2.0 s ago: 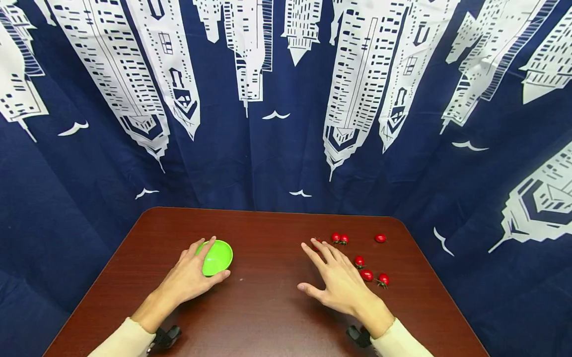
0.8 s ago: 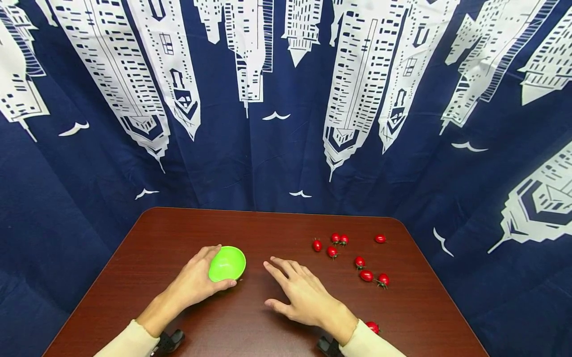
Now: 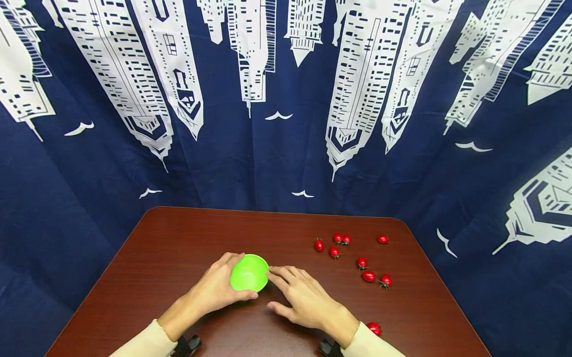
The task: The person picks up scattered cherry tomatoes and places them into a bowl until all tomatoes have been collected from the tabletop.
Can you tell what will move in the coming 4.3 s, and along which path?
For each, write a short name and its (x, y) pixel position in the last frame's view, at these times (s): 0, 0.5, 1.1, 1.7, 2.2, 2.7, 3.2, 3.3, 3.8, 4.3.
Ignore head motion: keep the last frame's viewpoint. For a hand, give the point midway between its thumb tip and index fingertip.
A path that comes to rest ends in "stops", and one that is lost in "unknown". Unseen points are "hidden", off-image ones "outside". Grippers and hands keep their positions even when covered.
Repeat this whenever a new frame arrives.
small green bowl: (249, 274) (260, 277) (273, 278) stops
red cherry tomato: (374, 328) (374, 328) (374, 328) (374, 328) (374, 328) (374, 328) (374, 328) (374, 328) (368, 316) (358, 309)
left hand: (256, 274) (265, 280) (278, 280) stops
right hand: (272, 289) (285, 289) (298, 288) (302, 288) (329, 294) (359, 313) (370, 324) (369, 323) (366, 318) (358, 311)

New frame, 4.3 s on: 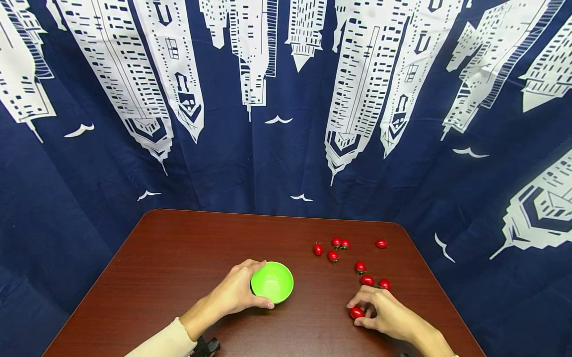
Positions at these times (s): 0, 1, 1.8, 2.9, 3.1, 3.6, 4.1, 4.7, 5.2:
red cherry tomato: (357, 312) (336, 295) (312, 282) (276, 271) (269, 273) (267, 275) (268, 290) stops
right hand: (357, 315) (337, 297) (314, 285) (279, 276) (274, 277) (271, 280) (271, 278) (276, 274) (285, 269)

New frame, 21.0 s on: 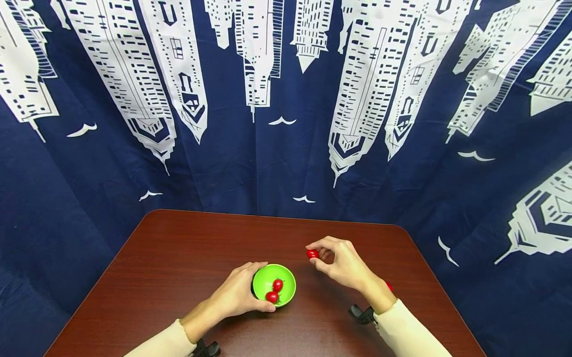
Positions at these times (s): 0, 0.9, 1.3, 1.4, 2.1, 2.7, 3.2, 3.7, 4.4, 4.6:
red cherry tomato: (312, 254) (281, 259) (274, 263) (273, 264) (271, 270) (268, 287) stops
right hand: (315, 256) (285, 261) (278, 264) (277, 266) (275, 272) (278, 271) (291, 270) (306, 269) (336, 267) (345, 268)

